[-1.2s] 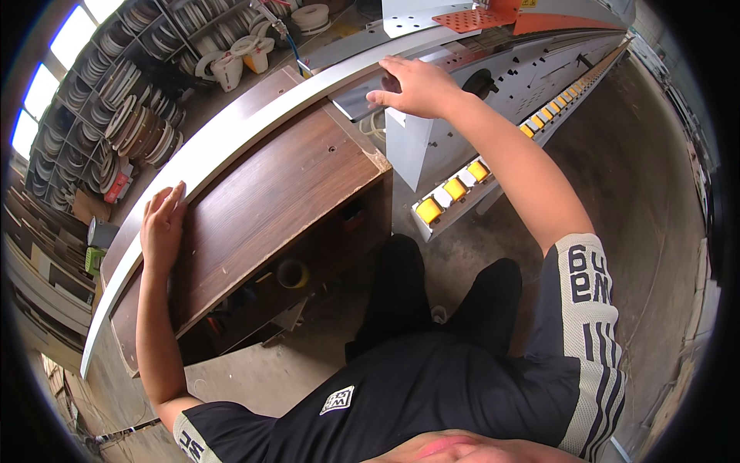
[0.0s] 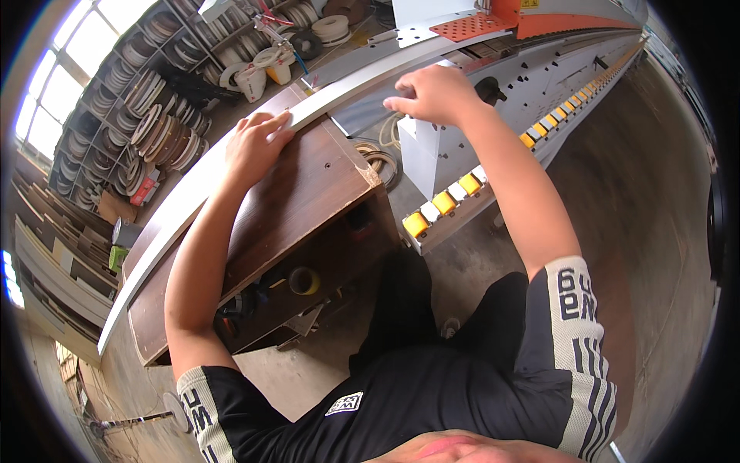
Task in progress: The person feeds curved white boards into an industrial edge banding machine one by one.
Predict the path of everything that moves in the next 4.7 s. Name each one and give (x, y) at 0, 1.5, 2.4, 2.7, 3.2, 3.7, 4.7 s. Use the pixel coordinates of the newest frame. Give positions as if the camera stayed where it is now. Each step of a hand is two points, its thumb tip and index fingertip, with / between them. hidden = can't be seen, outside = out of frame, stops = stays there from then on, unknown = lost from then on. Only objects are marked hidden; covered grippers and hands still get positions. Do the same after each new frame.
long narrow white board: (289, 119) (386, 96) (342, 122) (344, 121) (337, 144) (349, 121) (396, 92)
left hand: (289, 133)/(286, 115) (330, 143)/(317, 103) (343, 139)/(327, 100) (300, 171)/(282, 135) (206, 252)/(182, 223) (245, 215)/(218, 184) (346, 133)/(309, 105)
right hand: (391, 104)/(407, 92) (531, 354)/(528, 354) (536, 341)/(534, 339) (536, 355)/(538, 353) (525, 316)/(525, 316) (520, 337)/(519, 338) (534, 350)/(530, 350)

